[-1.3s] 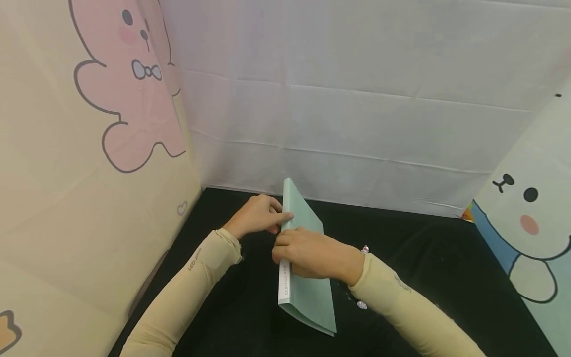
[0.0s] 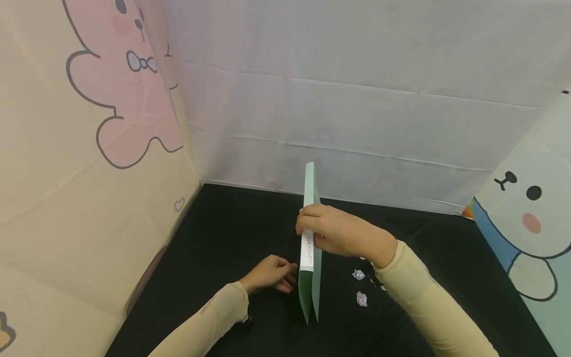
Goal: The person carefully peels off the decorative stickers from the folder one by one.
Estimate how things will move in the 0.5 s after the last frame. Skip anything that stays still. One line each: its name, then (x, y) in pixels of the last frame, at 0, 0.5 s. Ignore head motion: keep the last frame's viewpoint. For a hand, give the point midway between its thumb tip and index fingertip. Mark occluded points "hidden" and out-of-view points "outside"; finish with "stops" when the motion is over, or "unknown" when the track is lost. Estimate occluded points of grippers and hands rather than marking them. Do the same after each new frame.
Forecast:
left hand: (296, 271) (310, 287)

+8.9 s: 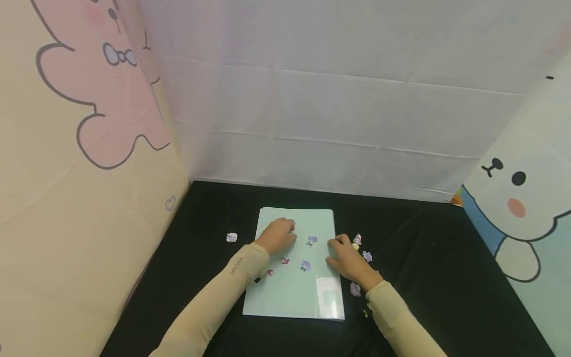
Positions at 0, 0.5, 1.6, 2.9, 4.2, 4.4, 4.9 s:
purple balloon character sticker: (311, 240) (311, 240) (313, 239) (312, 239) (284, 242) (267, 246) (236, 256)
left hand: (293, 233) (310, 238) (309, 240) (309, 239) (280, 237) (264, 242) (231, 252)

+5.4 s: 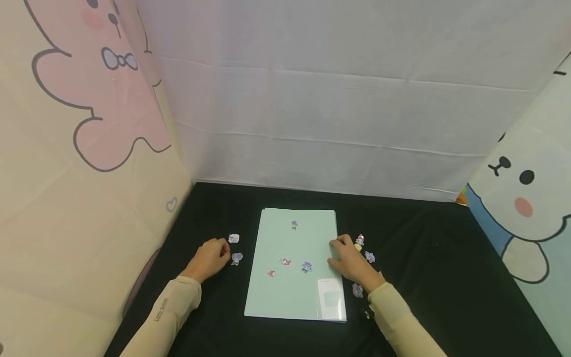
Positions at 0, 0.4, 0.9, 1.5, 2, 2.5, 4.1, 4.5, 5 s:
dark purple character sticker: (307, 267) (307, 267) (307, 267) (307, 267) (307, 267) (309, 267) (293, 265) (295, 266) (288, 264)
left hand: (227, 254) (233, 252) (255, 248) (294, 258) (306, 265) (306, 268) (287, 266) (292, 266) (284, 263)

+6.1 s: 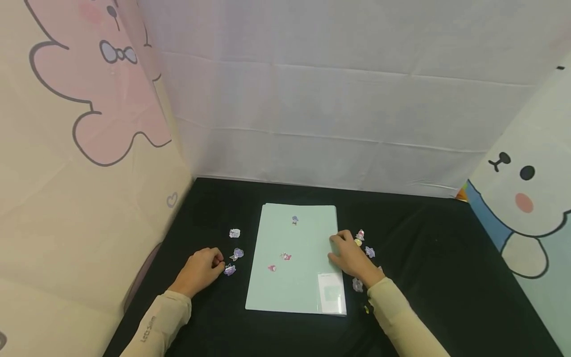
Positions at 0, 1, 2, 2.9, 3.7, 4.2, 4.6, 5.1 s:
pink and white character sticker: (286, 257) (286, 257) (287, 256) (286, 255) (247, 245) stops
left hand: (222, 264) (262, 248) (285, 254) (284, 250) (243, 243) (227, 242) (229, 241) (248, 235)

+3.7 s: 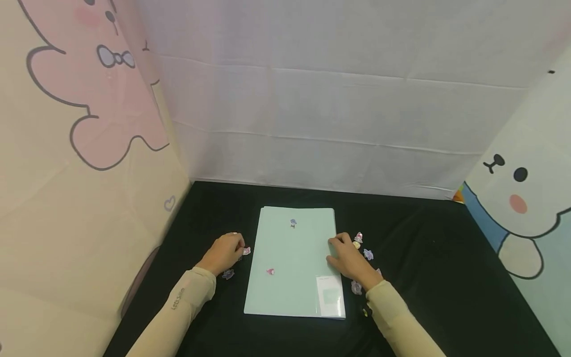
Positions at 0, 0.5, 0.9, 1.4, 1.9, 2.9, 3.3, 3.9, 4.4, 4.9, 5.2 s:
small blue-purple character sticker: (293, 223) (293, 223) (293, 223) (293, 223) (293, 223) (293, 222) (293, 223) (292, 223) (261, 223) (238, 225) (238, 225)
left hand: (242, 249) (226, 249) (228, 248) (247, 240) (278, 226) (293, 221) (293, 222) (290, 218) (259, 219) (228, 222) (221, 223)

